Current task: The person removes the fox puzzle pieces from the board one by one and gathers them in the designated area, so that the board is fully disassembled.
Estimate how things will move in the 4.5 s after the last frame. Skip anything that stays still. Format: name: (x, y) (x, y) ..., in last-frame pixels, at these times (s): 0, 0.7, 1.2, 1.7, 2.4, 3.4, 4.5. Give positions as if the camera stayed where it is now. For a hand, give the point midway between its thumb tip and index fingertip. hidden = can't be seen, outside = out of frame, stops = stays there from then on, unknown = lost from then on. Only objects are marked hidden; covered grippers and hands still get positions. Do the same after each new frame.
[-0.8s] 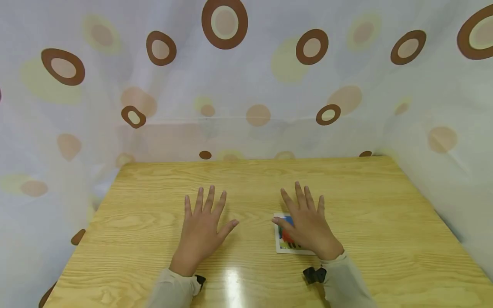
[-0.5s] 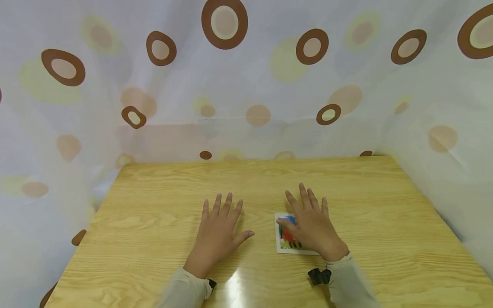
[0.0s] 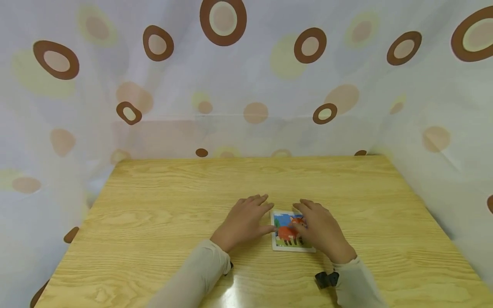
fox puzzle board: (293, 231) (292, 232) (286, 242) (283, 250) (267, 258) stops
sky and treetop puzzle piece: (280, 220) (280, 220) (276, 229) (273, 237) (257, 244) (250, 243) (251, 243)
left hand: (280, 215) (286, 223) (280, 233) (278, 240) (261, 247) (251, 246) (251, 246)
right hand: (296, 211) (293, 223) (288, 234) (285, 241) (270, 247) (253, 239) (257, 241)

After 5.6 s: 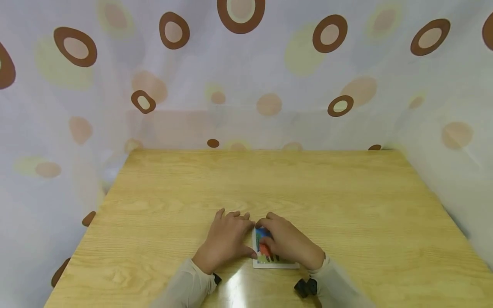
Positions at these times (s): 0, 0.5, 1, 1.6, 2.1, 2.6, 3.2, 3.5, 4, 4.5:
sky and treetop puzzle piece: (262, 233) (259, 233) (260, 232) (263, 231) (286, 221) (302, 215) stops
right hand: (264, 230) (263, 228) (263, 228) (265, 226) (286, 216) (302, 208) (304, 209) (303, 209) (292, 212) (276, 223)

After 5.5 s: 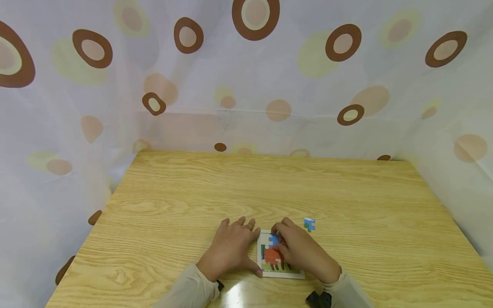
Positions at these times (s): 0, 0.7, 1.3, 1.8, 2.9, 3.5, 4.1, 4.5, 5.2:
sky and fox ear puzzle piece: (275, 240) (274, 240) (275, 239) (278, 239) (315, 222) (329, 222) stops
right hand: (277, 236) (277, 236) (280, 234) (278, 236) (317, 216) (331, 217) (332, 218) (331, 214) (314, 217)

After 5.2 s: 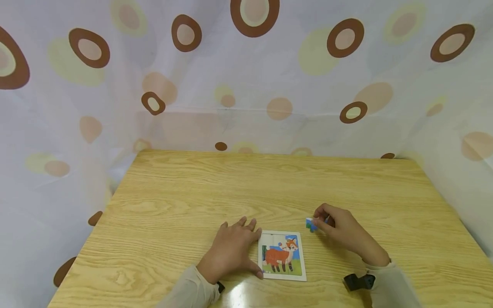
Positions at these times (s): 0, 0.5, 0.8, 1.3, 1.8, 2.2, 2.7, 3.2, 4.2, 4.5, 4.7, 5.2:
fox face puzzle piece: (291, 242) (291, 242) (291, 242) (291, 242) (291, 242) (292, 242) (292, 240) (293, 241) (331, 224) (343, 223) (350, 223) (359, 224)
right hand: (316, 218) (302, 225) (296, 231) (293, 235) (294, 239) (295, 238) (295, 237) (292, 237) (329, 218) (342, 217) (349, 217) (357, 218)

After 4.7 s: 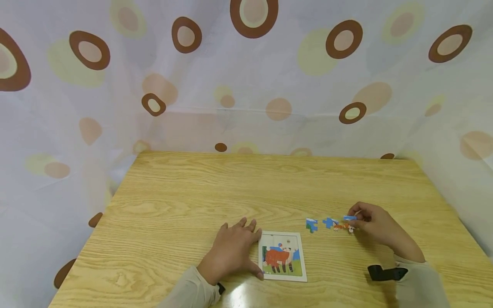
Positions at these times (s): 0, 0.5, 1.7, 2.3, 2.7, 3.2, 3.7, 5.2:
tree trunk and fox back puzzle piece: (269, 254) (269, 254) (269, 254) (269, 254) (269, 254) (269, 254) (269, 253) (286, 250)
right hand: (349, 217) (357, 218) (355, 213) (314, 218) (293, 229) (275, 243) (274, 247) (290, 243)

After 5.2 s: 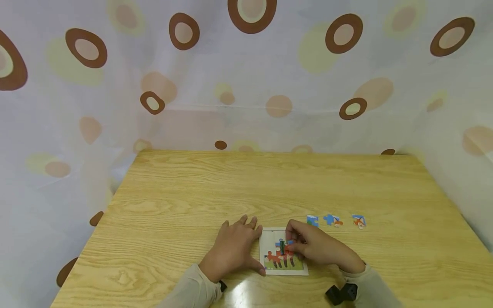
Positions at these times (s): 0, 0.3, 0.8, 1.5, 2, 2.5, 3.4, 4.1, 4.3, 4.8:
tree trunk and fox back puzzle piece: (287, 247) (308, 235) (315, 234) stops
right hand: (291, 240) (310, 229) (319, 228) (316, 231) (311, 224) (297, 221) (285, 241) (289, 246) stops

